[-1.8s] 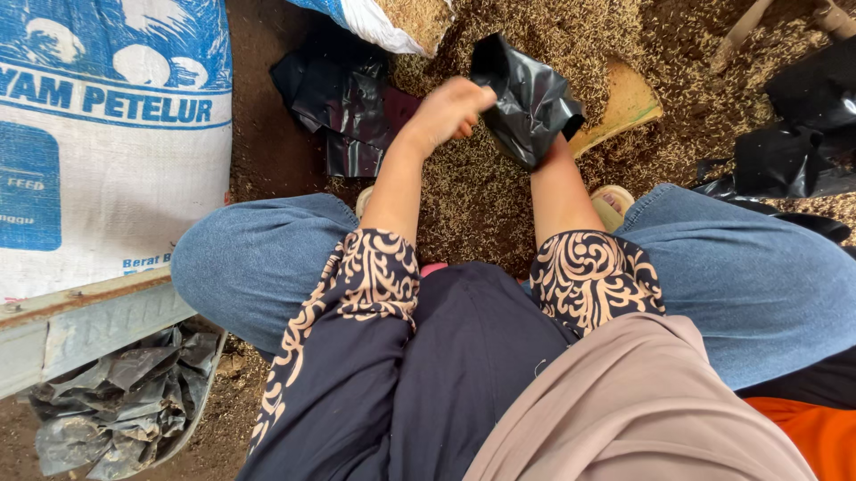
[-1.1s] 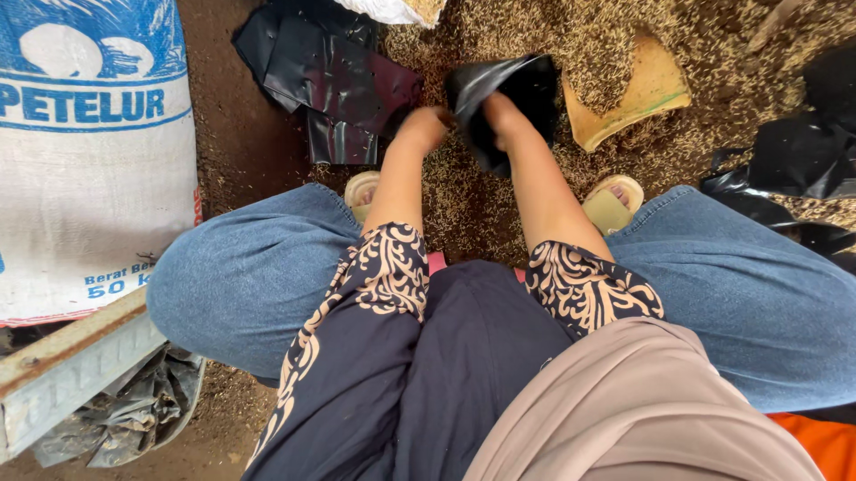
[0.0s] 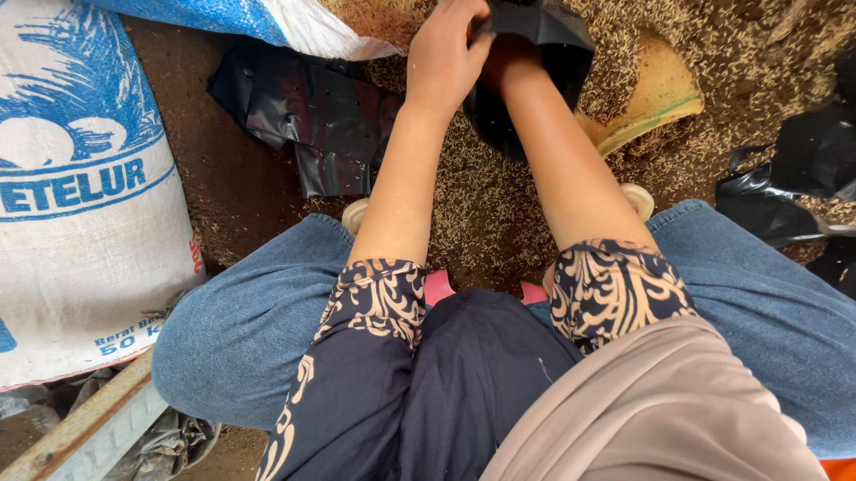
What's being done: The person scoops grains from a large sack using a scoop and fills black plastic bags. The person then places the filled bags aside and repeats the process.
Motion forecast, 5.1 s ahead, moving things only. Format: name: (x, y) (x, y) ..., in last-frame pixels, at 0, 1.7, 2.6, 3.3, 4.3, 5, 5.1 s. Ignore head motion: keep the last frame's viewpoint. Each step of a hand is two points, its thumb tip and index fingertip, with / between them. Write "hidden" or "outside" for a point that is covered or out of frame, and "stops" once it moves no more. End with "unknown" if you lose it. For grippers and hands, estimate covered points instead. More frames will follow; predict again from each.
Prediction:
black plastic bag: (532, 73) (520, 72) (515, 80) (510, 86) (512, 97) (521, 63) (523, 61)
yellow plastic scoop: (649, 96) (649, 96) (684, 52) (612, 17) (632, 60) (744, 26) (749, 34)
left hand: (491, 32)/(480, 13) outside outside outside outside outside outside

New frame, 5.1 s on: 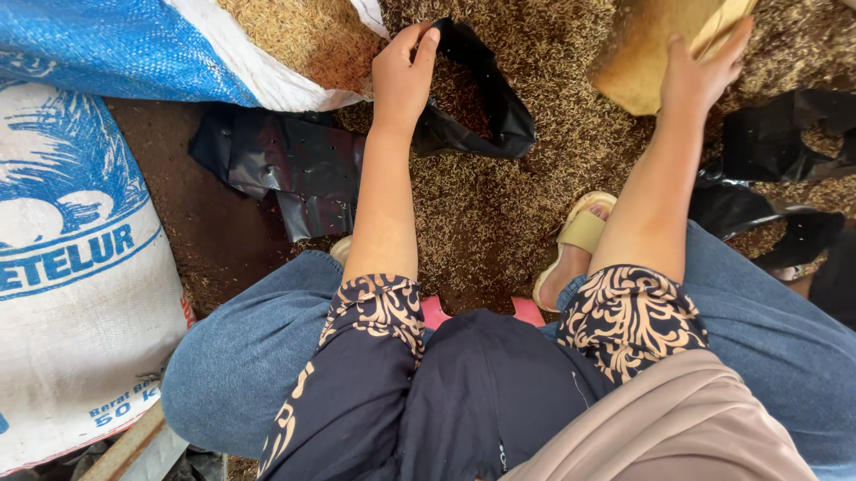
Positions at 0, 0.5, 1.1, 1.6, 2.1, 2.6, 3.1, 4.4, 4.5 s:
black plastic bag: (473, 94) (476, 97) (480, 98) (484, 96) (459, 101) (454, 102) (465, 87) stops
yellow plastic scoop: (662, 51) (593, 47) (553, 44) (560, 50) (579, 66) (509, 61) (612, 82) (587, 49) (568, 54)
left hand: (434, 36)/(430, 22) (447, 33)/(445, 18) (460, 30)/(460, 15) (459, 38)/(451, 16) (433, 120)/(417, 127) (426, 106)/(421, 110) (428, 107)/(426, 115) stops
right hand: (674, 41)/(755, 13) (609, 35)/(660, 0) (573, 35)/outside (570, 32)/(582, 21) (604, 31)/outside (504, 69)/outside (627, 99)/(674, 42) (603, 32)/outside (593, 34)/outside

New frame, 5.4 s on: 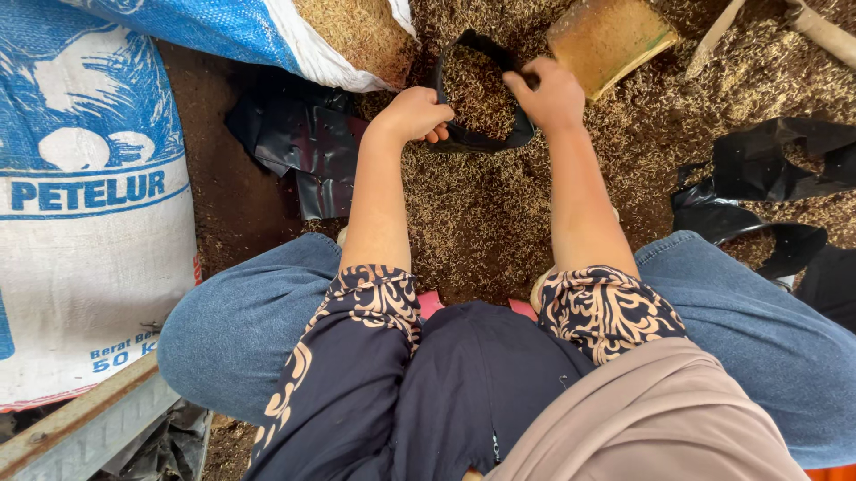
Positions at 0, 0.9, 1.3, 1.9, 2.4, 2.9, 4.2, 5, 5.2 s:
black plastic bag: (481, 94) (521, 86) (507, 81) (526, 90) (532, 74) (536, 82) (515, 94) (522, 65) (527, 83)
left hand: (448, 114)/(445, 123) (485, 89)/(475, 100) (480, 48)/(452, 66) (491, 76)/(493, 68) (499, 122)/(506, 123) (515, 107)/(507, 102) (499, 44)/(489, 43) (491, 72)/(485, 67) (540, 101)/(537, 99)
right hand: (519, 79)/(533, 73) (519, 97)/(513, 97) (510, 109)/(515, 100) (509, 95)/(513, 101) (512, 116)/(519, 123) (506, 116)/(512, 124) (563, 85)/(572, 84) (509, 93)/(507, 92) (531, 119)/(528, 104)

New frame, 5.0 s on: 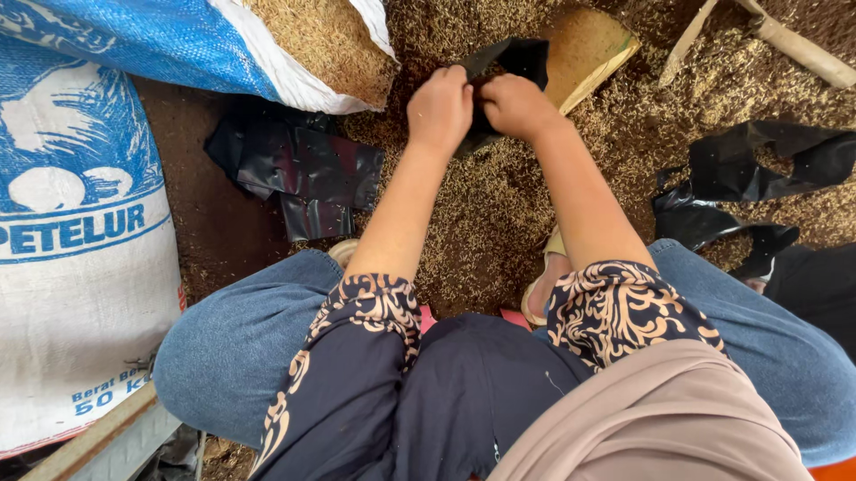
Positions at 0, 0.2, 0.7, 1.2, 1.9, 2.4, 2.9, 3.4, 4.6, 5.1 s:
black plastic bag: (502, 80) (508, 97) (504, 109) (490, 114) (505, 100) (498, 103) (469, 98) (470, 109) (500, 118) (491, 105)
yellow plastic scoop: (588, 56) (588, 56) (588, 56) (588, 56) (588, 56) (588, 56) (588, 56) (588, 56) (577, 38) (644, 70)
left hand: (471, 89)/(464, 84) (520, 116)/(517, 114) (515, 126)/(510, 128) (430, 105)/(419, 99) (475, 97)/(474, 96) (462, 74)/(458, 76) (443, 71)/(429, 81) (436, 69)/(422, 82) outside (482, 125)/(464, 70)
right hand: (490, 107)/(489, 106) (513, 131)/(510, 116) (489, 132)/(488, 121) (477, 129)/(469, 106) (466, 142)/(467, 130) (482, 108)/(476, 102) (515, 97)/(519, 107) (523, 84)/(535, 78) (578, 31)/(616, 9) (677, 23)/(688, 33)

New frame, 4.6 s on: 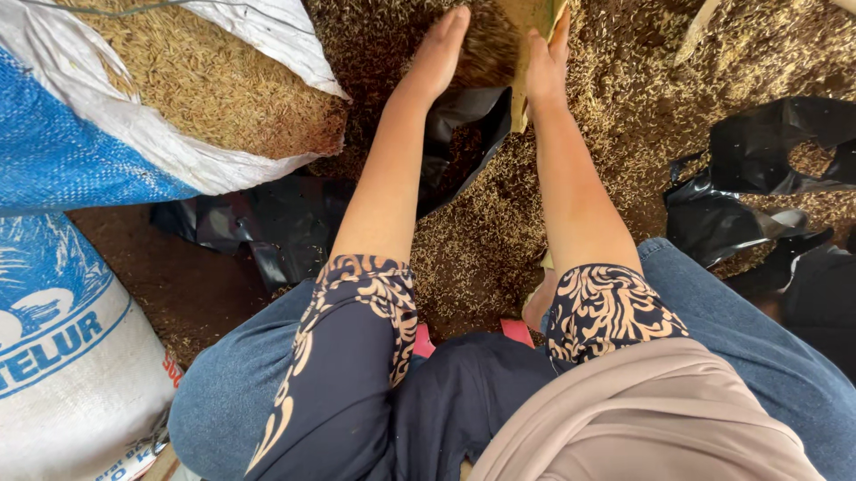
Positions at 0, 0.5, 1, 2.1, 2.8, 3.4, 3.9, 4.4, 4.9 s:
black plastic bag: (461, 144) (448, 134) (426, 151) (444, 140) (439, 154) (531, 140) (754, 108) (726, 104) (758, 109)
yellow plastic scoop: (532, 47) (607, 84) (517, 175) (538, 94) (481, 104) stops
left hand: (463, 17)/outside (436, 166)/(409, 108) (393, 121)/(384, 119) (406, 131)/(385, 126) (372, 150)/(360, 159) (398, 112)/(399, 110) (399, 137)/(401, 136) (411, 172)/(411, 174) (420, 171)/(418, 170)
right hand: (535, 36)/(575, 3) (639, 24)/(657, 25) (560, 108)/(585, 101) (595, 16)/(653, 10) (505, 155)/(509, 162) (608, 112)/(590, 119) (765, 91)/(759, 92) (643, 99)/(640, 113) (855, 63)/(836, 34)

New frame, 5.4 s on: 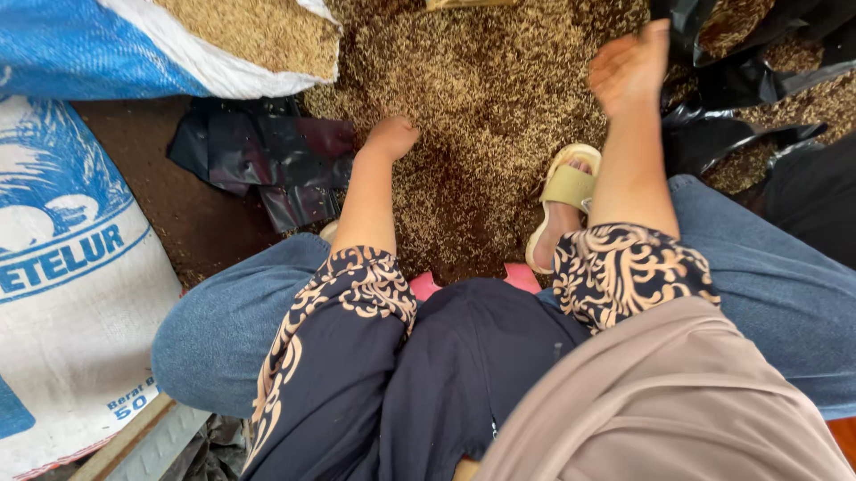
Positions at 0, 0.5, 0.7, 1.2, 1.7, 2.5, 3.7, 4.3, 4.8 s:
left hand: (415, 137)/(411, 147) (475, 169)/(481, 179) (465, 109)/(472, 106) (450, 93)/(440, 77) (468, 172)/(464, 178) (418, 114)/(418, 111) (437, 109)/(448, 93) (388, 103)/(393, 83) (356, 184)/(363, 155)
right hand: (653, 33)/(616, 44) (497, 130)/(508, 140) (493, 60)/(470, 68) (525, 174)/(531, 170) (530, 161)/(542, 166) (519, 143)/(551, 129) (465, 48)/(487, 18) (417, 216)/(390, 216) (410, 95)/(384, 80)

